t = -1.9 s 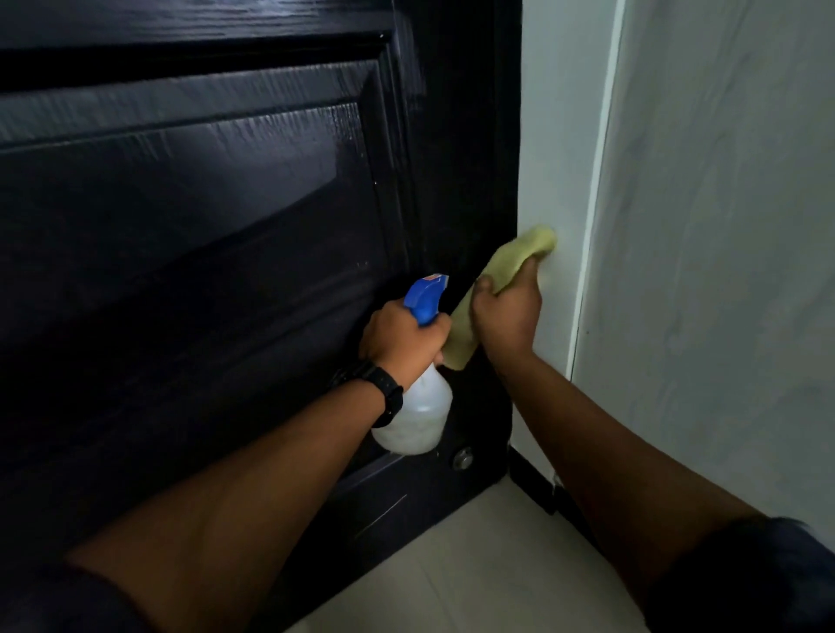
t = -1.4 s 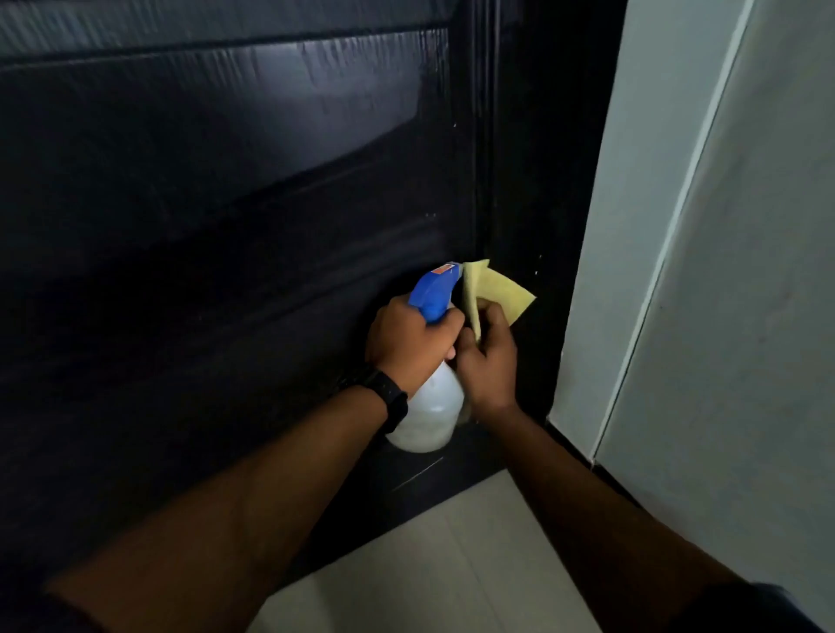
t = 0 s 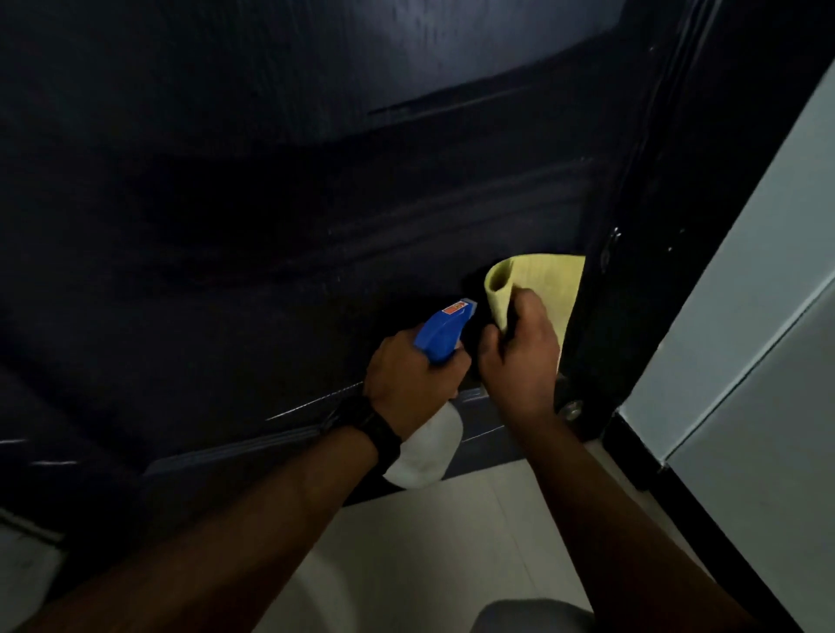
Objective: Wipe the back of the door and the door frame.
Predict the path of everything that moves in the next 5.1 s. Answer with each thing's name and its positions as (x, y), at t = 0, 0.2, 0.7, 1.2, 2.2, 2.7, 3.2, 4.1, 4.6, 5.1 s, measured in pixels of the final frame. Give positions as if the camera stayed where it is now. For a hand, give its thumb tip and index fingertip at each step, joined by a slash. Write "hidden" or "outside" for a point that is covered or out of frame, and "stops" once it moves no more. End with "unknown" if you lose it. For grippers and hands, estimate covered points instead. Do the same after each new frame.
white spray bottle with blue nozzle: (431, 398) (394, 407) (245, 468) (119, 518) (48, 562) outside outside outside (126, 626) outside
yellow cleaning cloth: (535, 300) (493, 328) (386, 378) (278, 422) (260, 438) (114, 414) (37, 422) (200, 465) (207, 481) (290, 489)
left hand: (465, 345)/(447, 365) (421, 358)/(413, 361) (272, 417)/(280, 409) (150, 457)/(162, 444) (69, 493)/(69, 497) outside outside outside (146, 560)/(144, 573) (204, 569)/(199, 575)
right hand: (496, 324)/(500, 314) (453, 344)/(462, 328) (342, 397)/(351, 383) (234, 437)/(242, 449) (215, 431)/(240, 436) (47, 424)/(84, 419) outside (142, 516)/(157, 504) (203, 514)/(213, 513) (277, 526)/(292, 500)

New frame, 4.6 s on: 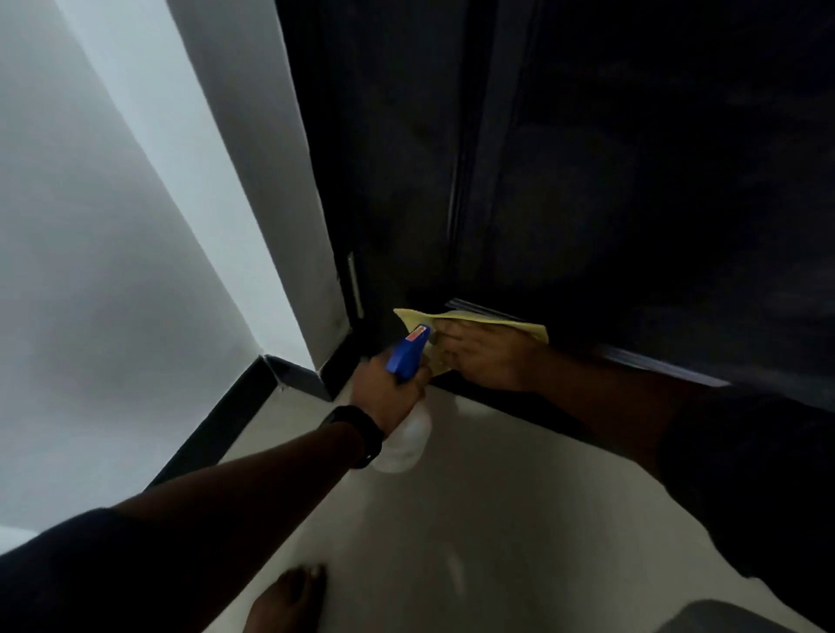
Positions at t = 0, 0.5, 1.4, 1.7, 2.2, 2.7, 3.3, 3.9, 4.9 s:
white spray bottle with blue nozzle: (401, 405) (426, 436) (478, 437) (473, 433) (508, 447) (592, 477) (668, 503) (681, 500) (545, 437)
yellow cleaning cloth: (470, 337) (529, 384) (576, 400) (602, 402) (650, 404) outside outside outside (683, 436)
left hand: (428, 369)/(418, 377) (457, 402)/(448, 404) (513, 401)/(505, 407) (502, 399)/(493, 406) (538, 416)/(532, 413) (632, 454)/(633, 443) (721, 488)/(703, 496) (737, 481)/(718, 498) (579, 418)/(575, 427)
right hand: (462, 360)/(458, 364) (514, 407)/(519, 394) (563, 422)/(551, 396) unknown

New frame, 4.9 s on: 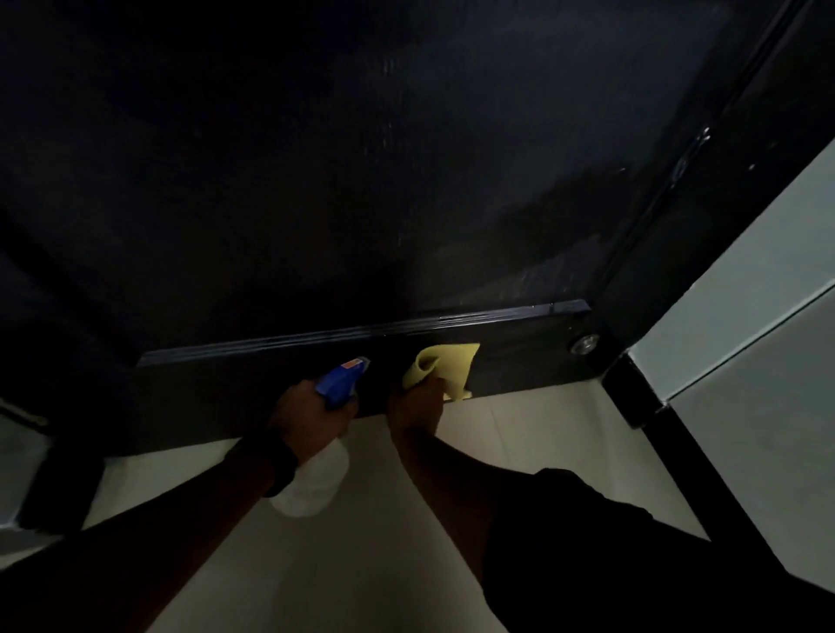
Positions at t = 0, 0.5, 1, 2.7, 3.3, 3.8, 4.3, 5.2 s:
white spray bottle with blue nozzle: (321, 441) (348, 437) (404, 422) (306, 416) (306, 422) (302, 427) (307, 416) (439, 399)
yellow cleaning cloth: (441, 369) (439, 374) (595, 319) hidden hidden (386, 382) (393, 366) (576, 301)
left hand: (348, 404)/(343, 416) (375, 400)/(371, 404) (433, 382)/(428, 393) (336, 375)/(337, 374) (335, 386)/(336, 378) (331, 390)/(332, 381) (337, 378)/(333, 377) (471, 360)/(467, 359)
right hand: (383, 377)/(410, 373) (467, 336)/(456, 341) (629, 281)/(613, 285) unknown

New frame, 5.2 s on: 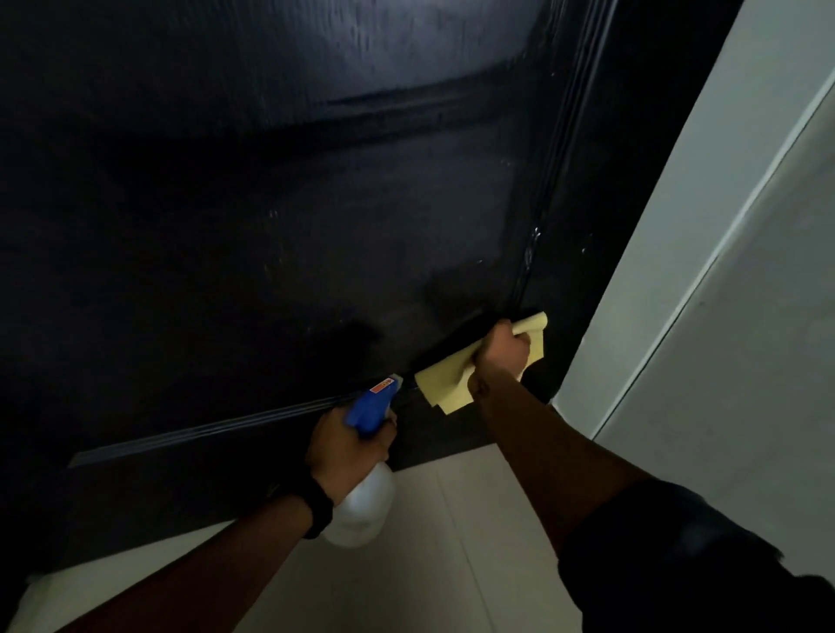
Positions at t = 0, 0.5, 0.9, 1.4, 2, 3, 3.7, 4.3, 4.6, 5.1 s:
white spray bottle with blue nozzle: (361, 466) (340, 463) (350, 453) (421, 387) (484, 305) (500, 266) (464, 250) (449, 247) (432, 250) (388, 190)
yellow cleaning cloth: (480, 363) (441, 313) (531, 335) (589, 331) (570, 290) (578, 218) (583, 194) (520, 349) (518, 344) (522, 161)
left hand: (388, 425)/(385, 425) (367, 424)/(363, 417) (373, 409)/(386, 391) (448, 337)/(450, 350) (513, 260)/(508, 293) (537, 209)/(529, 242) (495, 194)/(494, 227) (484, 187)/(489, 210) (465, 187)/(477, 210) (433, 111)/(442, 129)
right hand: (501, 322)/(498, 330) (391, 328)/(402, 315) (541, 323)/(529, 339) (597, 293)/(598, 305) (562, 259)/(568, 267) (574, 180)/(574, 188) (549, 191)/(558, 187) (498, 353)/(498, 336) (495, 340)/(511, 336) (496, 142)/(517, 146)

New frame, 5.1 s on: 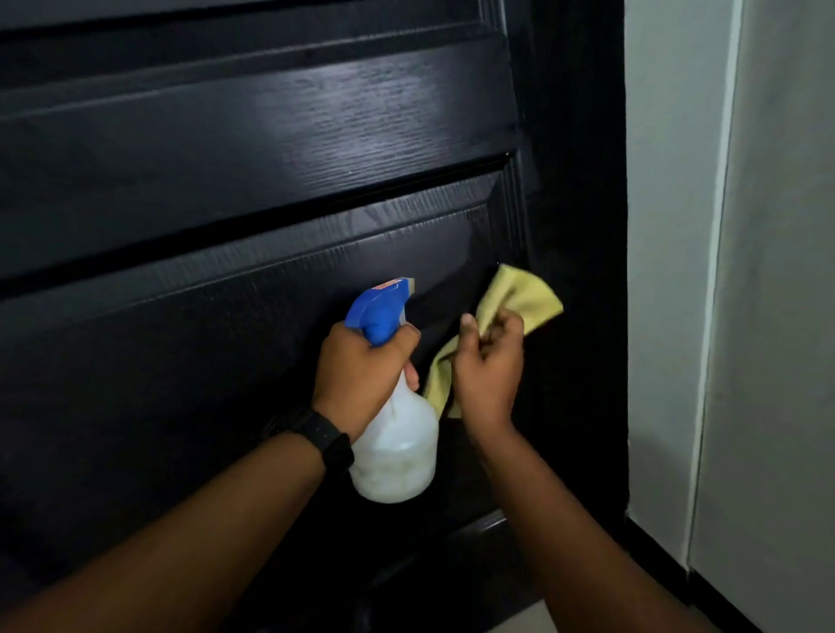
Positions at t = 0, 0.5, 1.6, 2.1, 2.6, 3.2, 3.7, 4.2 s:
white spray bottle with blue nozzle: (390, 395) (401, 378) outside outside outside hidden hidden hidden
yellow cleaning cloth: (496, 326) (523, 271) (45, 335) outside outside hidden hidden hidden
left hand: (410, 330)/(420, 340) (428, 312)/(430, 343) outside outside unknown
right hand: (470, 320)/(488, 315) (457, 311)/(498, 275) outside outside outside unknown

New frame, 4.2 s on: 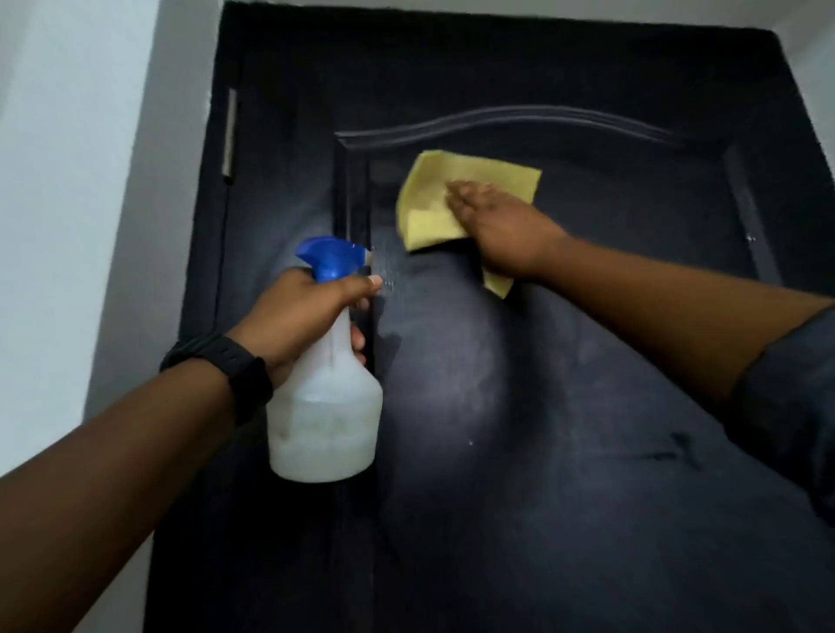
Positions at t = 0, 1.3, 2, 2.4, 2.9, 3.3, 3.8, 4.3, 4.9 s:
white spray bottle with blue nozzle: (329, 364) (431, 539) (385, 543) (460, 552) (693, 542) (828, 516) (832, 500) outside outside
yellow cleaning cloth: (467, 209) (721, 356) (439, 420) (501, 427) (664, 420) (783, 409) outside outside outside
left hand: (381, 277)/(367, 301) (453, 462)/(455, 468) (424, 451)/(430, 468) (492, 469)/(480, 473) (696, 463)/(706, 487) (832, 449)/outside outside outside outside
right hand: (474, 220)/(450, 184) (692, 402)/(712, 355) (438, 490)/(430, 428) (531, 495)/(504, 445) (703, 474)/(680, 435) (821, 465)/(805, 430) outside outside (830, 444)/(823, 390)

